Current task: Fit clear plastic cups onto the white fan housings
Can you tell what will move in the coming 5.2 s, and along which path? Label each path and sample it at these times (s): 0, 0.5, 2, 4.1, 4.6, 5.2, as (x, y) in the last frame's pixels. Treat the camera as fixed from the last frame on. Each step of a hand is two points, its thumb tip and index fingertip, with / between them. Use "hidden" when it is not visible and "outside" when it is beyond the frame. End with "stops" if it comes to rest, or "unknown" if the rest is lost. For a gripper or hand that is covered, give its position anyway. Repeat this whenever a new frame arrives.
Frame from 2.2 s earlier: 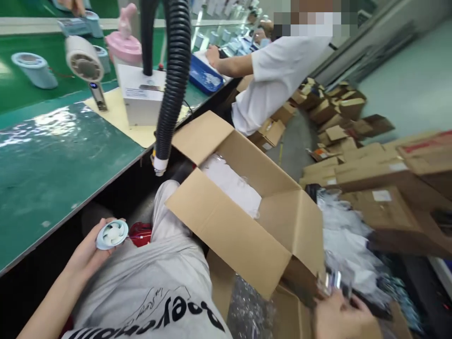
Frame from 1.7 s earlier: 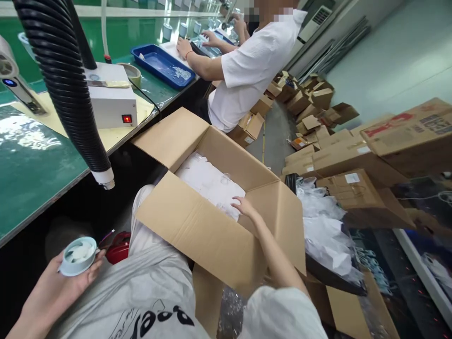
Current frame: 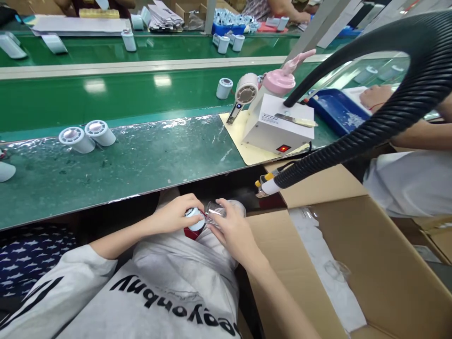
pale blue-white fan housing: (195, 218) (204, 221) (204, 234) (210, 226) (192, 195) (207, 222)
clear plastic cup: (215, 216) (212, 221) (212, 236) (213, 227) (196, 195) (212, 222)
left hand: (205, 218)/(205, 215) (203, 238)/(213, 210) (199, 255)/(218, 221) (197, 239)/(212, 209) (182, 214)/(187, 186) (191, 241)/(208, 205)
right hand: (209, 222)/(206, 216) (215, 217)/(217, 225) (221, 223)/(216, 226) unknown

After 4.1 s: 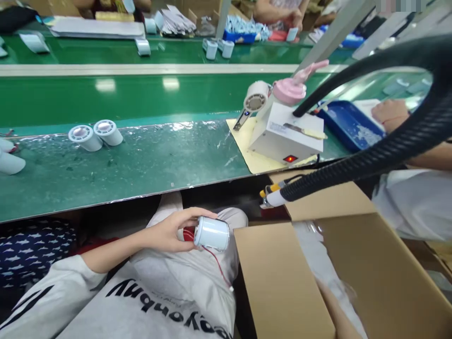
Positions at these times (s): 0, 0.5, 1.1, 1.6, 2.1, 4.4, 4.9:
pale blue-white fan housing: (212, 234) (196, 201) (210, 230) (204, 216) (196, 214) hidden (229, 235)
clear plastic cup: (215, 234) (199, 201) (214, 230) (207, 219) (199, 220) hidden hidden
left hand: (197, 246)/(215, 216) (184, 219)/(191, 192) (192, 247)/(211, 213) (202, 224)/(204, 205) (192, 212)/(194, 204) unknown

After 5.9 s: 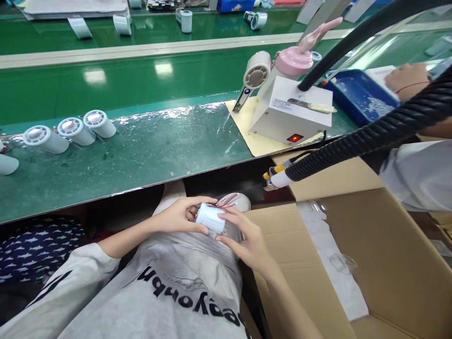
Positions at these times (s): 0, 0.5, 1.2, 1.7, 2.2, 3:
pale blue-white fan housing: (210, 218) (211, 225) (210, 232) (210, 235) (211, 238) (214, 233)
clear plastic cup: (220, 222) (222, 228) (219, 235) (218, 238) (219, 241) (224, 239)
left hand: (211, 235)/(218, 203) (205, 247)/(224, 210) (200, 254)/(223, 215) (201, 255)/(224, 219) (203, 254)/(225, 225) (204, 253)/(224, 217)
right hand: (214, 234)/(215, 216) (218, 239)/(220, 216) (226, 224)/(221, 224) (226, 215)/(210, 228) (231, 217)/(213, 232) (216, 251)/(225, 222)

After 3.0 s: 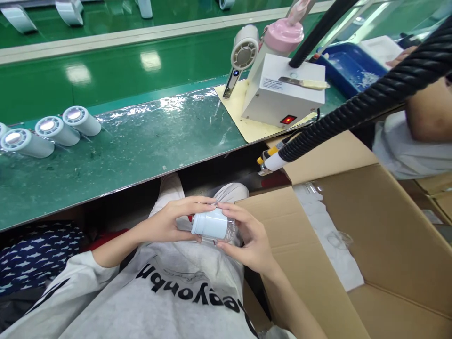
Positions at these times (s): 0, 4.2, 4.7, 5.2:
large white packing sheet: (330, 237) hidden outside outside

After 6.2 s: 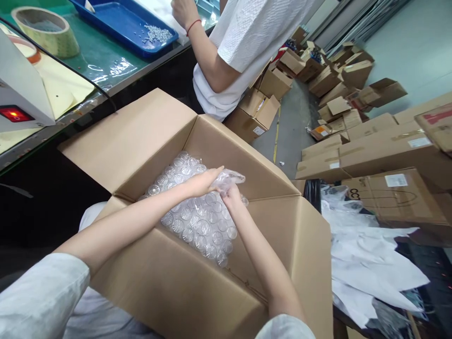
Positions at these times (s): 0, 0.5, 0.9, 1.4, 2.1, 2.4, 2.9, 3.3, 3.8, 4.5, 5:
thin translucent plastic wrap: (226, 180) (223, 181) (216, 185) (216, 179) (215, 191) (216, 186) (210, 180) (208, 176) (208, 185) (202, 170) (205, 180)
right hand: (225, 168)/(220, 175) (219, 174)/(218, 177) (223, 189)/(224, 190) (216, 182)/(216, 185) (213, 193)/(218, 197) (220, 182)/(219, 186) (212, 212)/(215, 213) (217, 198)/(222, 204) (219, 189)/(219, 189) (207, 210)/(210, 212) (207, 217)/(210, 219)

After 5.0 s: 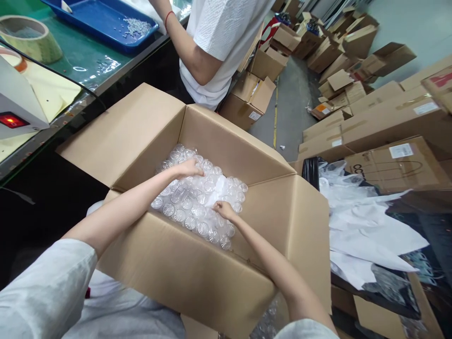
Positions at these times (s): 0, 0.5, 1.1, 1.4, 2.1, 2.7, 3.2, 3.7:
thin translucent plastic wrap: (199, 169) (204, 167) (203, 182) (206, 177) (208, 187) (208, 174) stops
left hand: (204, 177)/(202, 171) (205, 177)/(203, 178) (205, 194)/(204, 183) (209, 186)/(206, 184) (209, 191)/(204, 190) (206, 179)/(206, 181) (203, 182)/(205, 185) (210, 186)/(206, 183)
right hand: (207, 205)/(210, 206) (206, 180)/(204, 185) (200, 212)/(204, 215) (222, 175)/(223, 174) (225, 179)/(228, 177) (212, 168)/(213, 169) (223, 181)/(225, 181) (208, 180)/(211, 178)

